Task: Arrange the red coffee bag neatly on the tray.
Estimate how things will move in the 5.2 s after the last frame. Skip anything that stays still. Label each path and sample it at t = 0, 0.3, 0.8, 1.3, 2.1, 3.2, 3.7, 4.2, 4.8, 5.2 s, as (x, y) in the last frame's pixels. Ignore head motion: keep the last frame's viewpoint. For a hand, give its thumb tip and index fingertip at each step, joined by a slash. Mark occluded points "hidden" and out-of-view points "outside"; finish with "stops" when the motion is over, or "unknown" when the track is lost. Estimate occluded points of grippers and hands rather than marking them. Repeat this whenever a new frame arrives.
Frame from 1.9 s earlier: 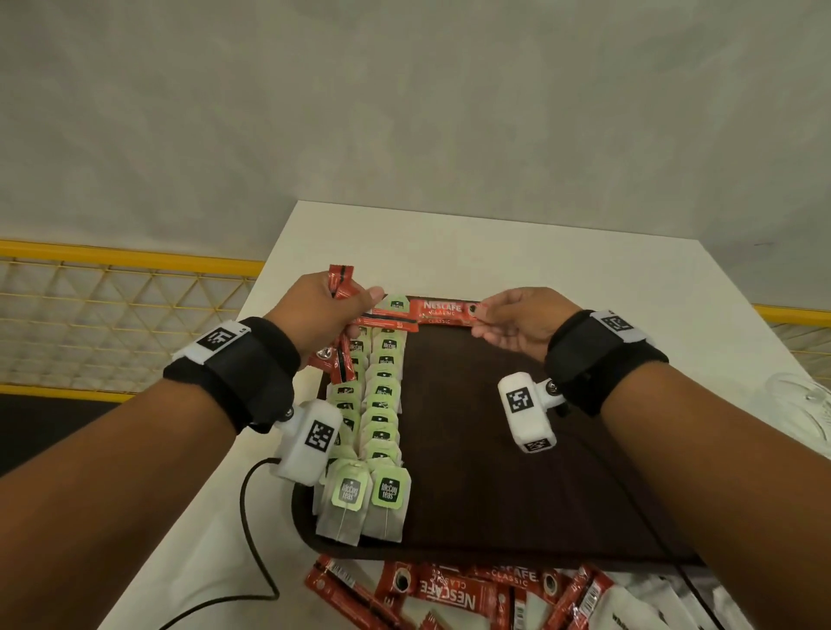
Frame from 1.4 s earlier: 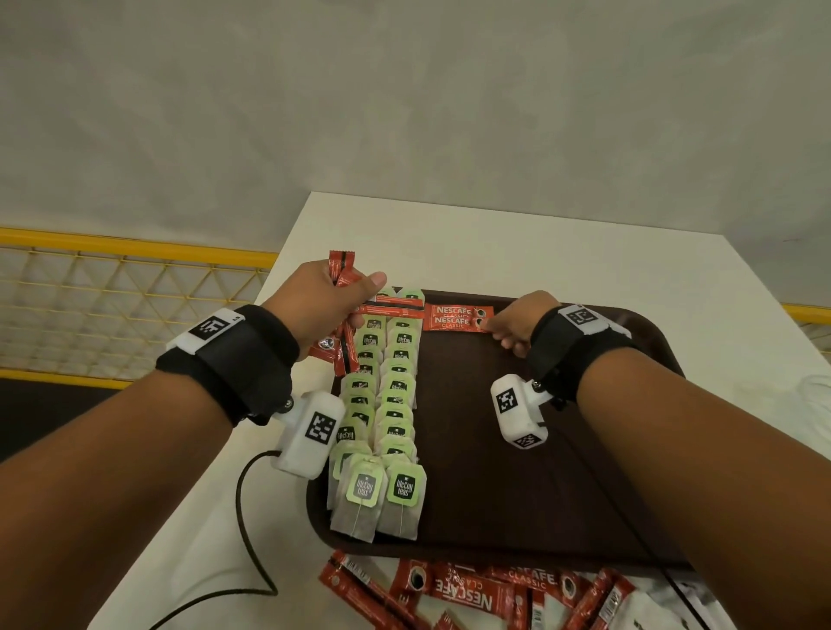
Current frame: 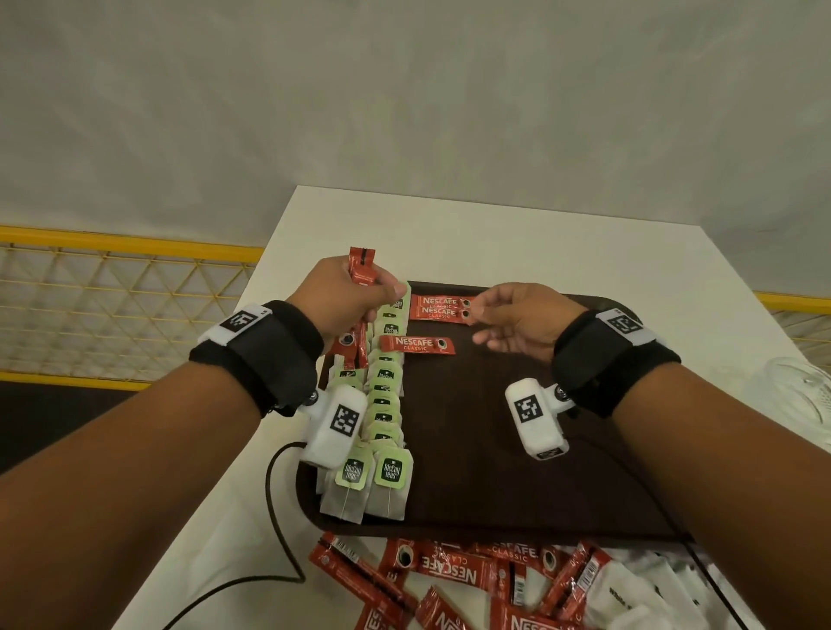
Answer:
red Nescafe sachet: (417, 344) (413, 344) (451, 330) (438, 325) stops
red Nescafe sachet: hidden hidden hidden hidden (398, 338) (443, 346) (442, 338) stops
red Nescafe sachet: hidden hidden hidden hidden hidden hidden hidden (375, 315) (418, 324) (443, 341)
red Nescafe sachet: (361, 279) (357, 279) (344, 283) (346, 285) hidden (359, 300) (354, 302) (339, 249) (359, 283) (348, 299)
left hand: (399, 286)/(398, 291) (395, 282)/(393, 287) (383, 280)/(379, 291) (388, 281)/(380, 299) (436, 270)/(442, 300) (382, 264)/(385, 282) (366, 271)/(379, 293) (344, 233)/(365, 257) (396, 315)/(376, 300) (386, 293)/(388, 303)
right hand: (475, 313)/(470, 311) (435, 355)/(433, 326) (473, 342)/(479, 322) (457, 336)/(467, 317) (417, 302)/(429, 287) (466, 340)/(486, 338) (455, 327)/(484, 328) (383, 338)/(394, 335) (432, 331)/(429, 304) (470, 359)/(473, 340)

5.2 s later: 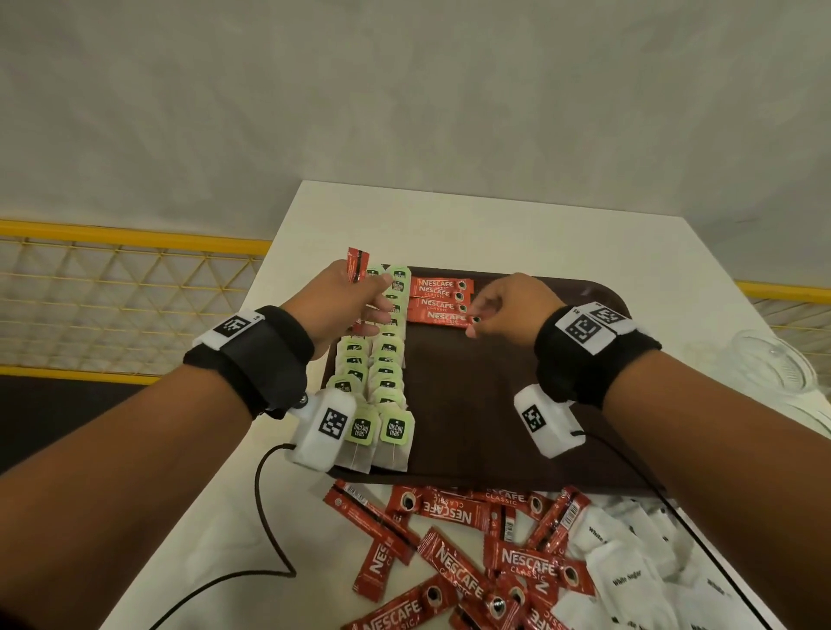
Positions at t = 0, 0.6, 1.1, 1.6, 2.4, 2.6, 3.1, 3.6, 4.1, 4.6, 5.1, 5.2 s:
red Nescafe sachet: (356, 275) (351, 304) (412, 301) (428, 315) (446, 343) stops
red Nescafe sachet: hidden hidden hidden hidden hidden hidden hidden hidden hidden hidden (496, 541) (492, 517)
red Nescafe sachet: hidden hidden hidden hidden hidden hidden hidden hidden hidden hidden (557, 629) (544, 597)
red Nescafe sachet: hidden hidden hidden hidden hidden hidden hidden hidden hidden hidden (403, 490) (420, 450)
red Nescafe sachet: hidden hidden hidden hidden hidden hidden hidden hidden hidden hidden (394, 488) (410, 447)
left hand: (390, 271)/(392, 280) (354, 273)/(371, 307) (418, 313)/(414, 307) (428, 299)/(427, 304) (361, 309)/(359, 302) (351, 313)/(351, 308) (372, 392)/(371, 395) (394, 590)/(388, 525) (397, 572)/(364, 561) (370, 565)/(364, 538) (406, 535)/(398, 535) (424, 510)/(423, 499)
right hand: (466, 332)/(469, 316) (456, 341)/(465, 319) (419, 291)/(419, 291) (440, 274)/(442, 262) (469, 347)/(483, 355) (464, 345)/(484, 353) (470, 344)/(491, 353) (459, 601)/(489, 564) (455, 606)/(458, 556) outside/(474, 580) (495, 576)/(499, 552) (490, 548)/(493, 522)

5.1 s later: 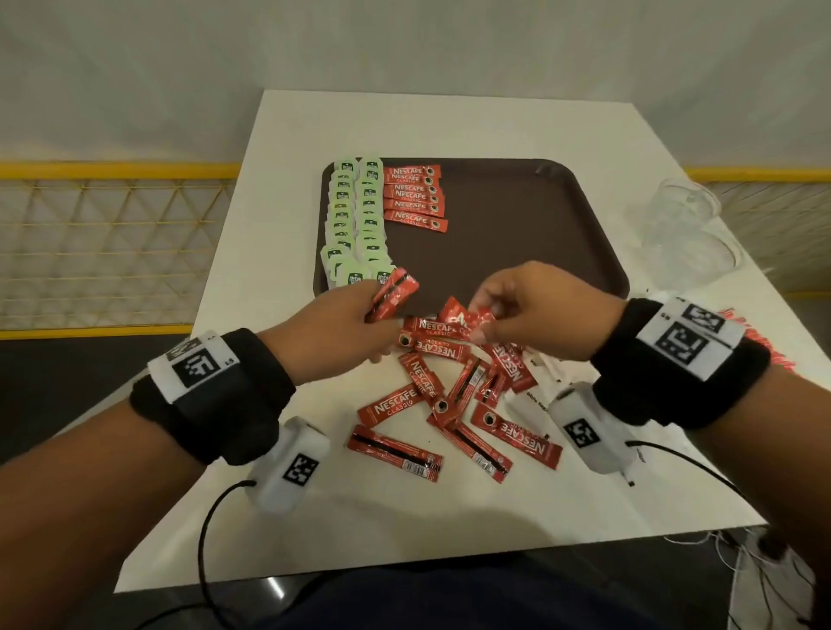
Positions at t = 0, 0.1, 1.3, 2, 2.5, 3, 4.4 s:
red Nescafe sachet: (465, 316) (460, 291) (439, 193) (423, 231) (418, 229) hidden (416, 228)
red Nescafe sachet: (510, 362) (499, 335) (399, 219) (351, 196) (346, 206) (389, 210) (417, 238)
red Nescafe sachet: (392, 294) (402, 260) (395, 161) (316, 144) (315, 157) (361, 151) (327, 189)
red Nescafe sachet: (386, 292) (394, 259) (388, 157) (310, 139) (308, 153) (353, 148) (320, 187)
left hand: (398, 326)/(392, 325) (410, 303)/(409, 298) (417, 185)/(411, 183) (346, 157)/(336, 170) (343, 169)/(335, 179) (391, 173)/(368, 185) (351, 193)/(345, 205)
right hand: (465, 337)/(468, 325) (459, 308)/(461, 298) (462, 171)/(462, 173) (447, 230)/(455, 234) (439, 220)/(451, 224) (383, 175)/(382, 172) (423, 236)/(449, 224)

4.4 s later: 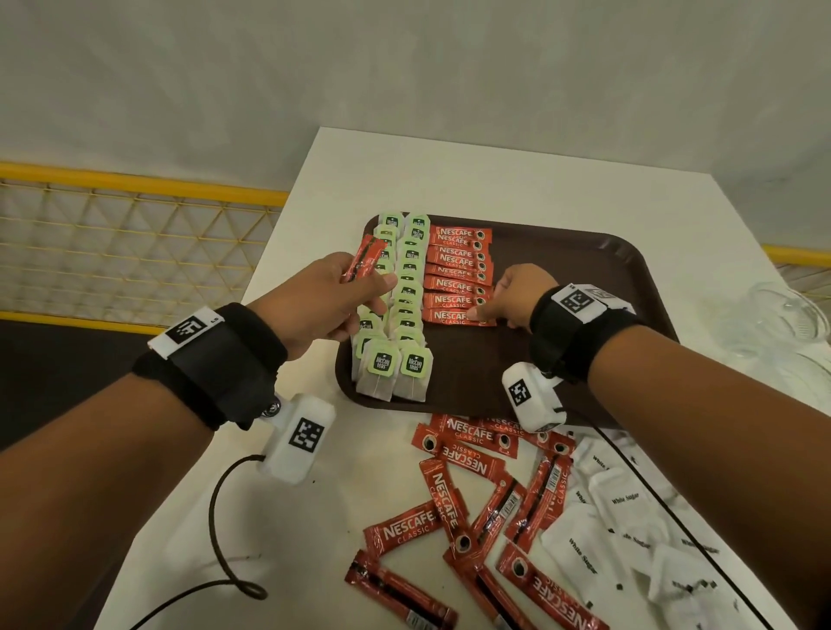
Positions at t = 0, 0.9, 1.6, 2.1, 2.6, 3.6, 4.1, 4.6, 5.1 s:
red Nescafe sachet: (366, 261) (463, 296) (474, 338) (460, 333) stops
red Nescafe sachet: (358, 260) (422, 263) (381, 259) (397, 289) (437, 314) (462, 347) stops
left hand: (392, 271)/(384, 279) (449, 289)/(444, 291) (371, 282)/(376, 279) (391, 304)/(391, 305) (429, 324)/(421, 296) (362, 323)/(359, 308) outside/(456, 512) (415, 568)/(441, 503) (388, 569)/(384, 541)
right hand: (465, 313)/(495, 301) (494, 299)/(486, 282) (509, 338)/(509, 337) (486, 335)/(495, 336) (463, 303)/(463, 304) (493, 345)/(500, 354) (500, 533)/(490, 495) (511, 606)/(482, 525) (482, 580)/(486, 566)

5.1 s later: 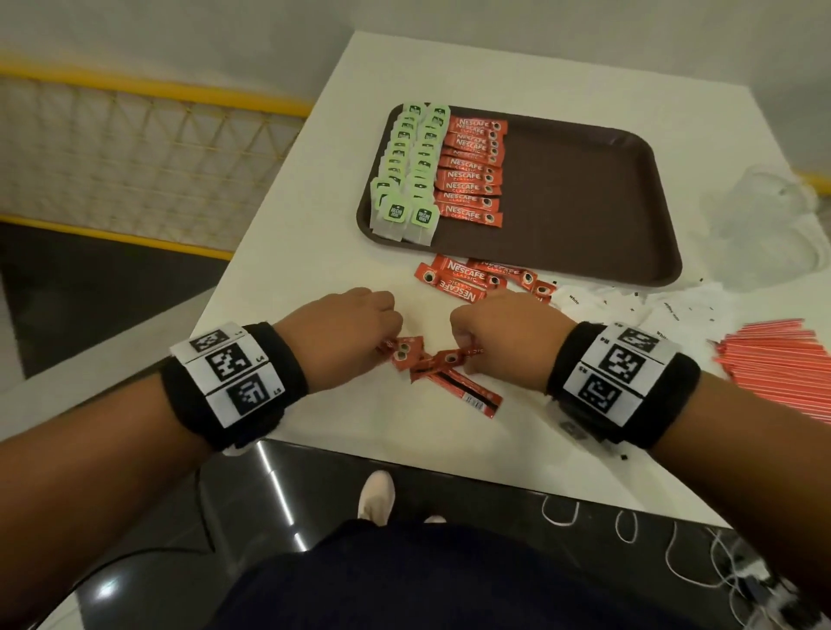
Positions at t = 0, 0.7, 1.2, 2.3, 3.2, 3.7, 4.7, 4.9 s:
red Nescafe sachet: hidden (459, 237) (467, 183) (468, 135) (473, 227) stops
red Nescafe sachet: hidden hidden hidden hidden (426, 163) (453, 179) (482, 173) (472, 191)
red Nescafe sachet: hidden hidden (429, 160) hidden (398, 144) (411, 152) (439, 165) (450, 144)
red Nescafe sachet: hidden (427, 197) (421, 135) (430, 90) (395, 123) (407, 132) (434, 146) (438, 133)
red Nescafe sachet: hidden (420, 195) (412, 133) (421, 88) (386, 121) (398, 130) (426, 145) (430, 131)
left hand: (389, 350)/(388, 336) (434, 222)/(439, 230) (450, 161)/(448, 150) (449, 113)/(443, 132) (415, 138)/(414, 140) (431, 150)/(431, 144) (460, 180)/(462, 165) (471, 159)/(468, 156)
right hand: (461, 359)/(465, 348) (473, 275)/(486, 251) (480, 208)/(492, 197) (466, 157)/(489, 145) (500, 222)/(504, 225) (494, 175)/(507, 190) (512, 166)/(506, 164) (495, 161)/(492, 155)

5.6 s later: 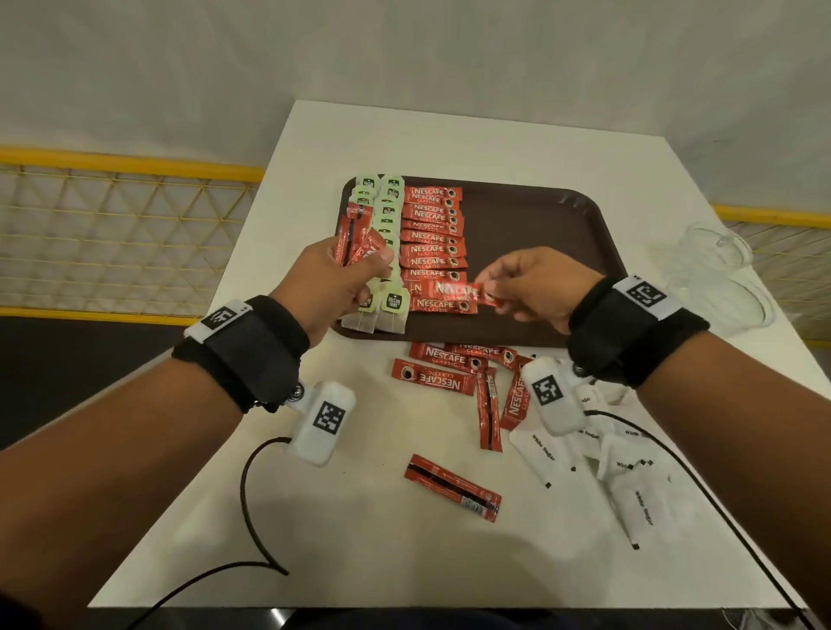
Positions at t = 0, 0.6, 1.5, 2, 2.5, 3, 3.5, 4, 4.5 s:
red Nescafe sachet: (465, 292) (445, 321) stops
red Nescafe sachet: (373, 246) (369, 268) (433, 273) (416, 177) (436, 164) (430, 189) (431, 193) (433, 188) (436, 182)
red Nescafe sachet: (358, 235) (353, 247) (414, 222) (388, 140) (363, 145) (355, 166) (374, 176) (393, 171) (403, 181)
red Nescafe sachet: (347, 235) (339, 254) (405, 220) (380, 138) (350, 147) (340, 166) (354, 177) (359, 154) (360, 164)
left hand: (388, 245)/(386, 242) (380, 261)/(382, 256) (434, 248)/(426, 259) (420, 168)/(402, 168) (375, 141)/(374, 152) (348, 172)/(360, 171) (372, 178)/(379, 176) (388, 169)/(383, 175) (386, 182)/(387, 187)
right hand: (487, 284)/(477, 287) (459, 311)/(470, 306) (440, 249)/(451, 247) (426, 213)/(432, 217) (464, 173)/(460, 175) (452, 181)/(455, 193) (446, 189)/(461, 197) (407, 160)/(412, 174) (430, 159)/(426, 155)

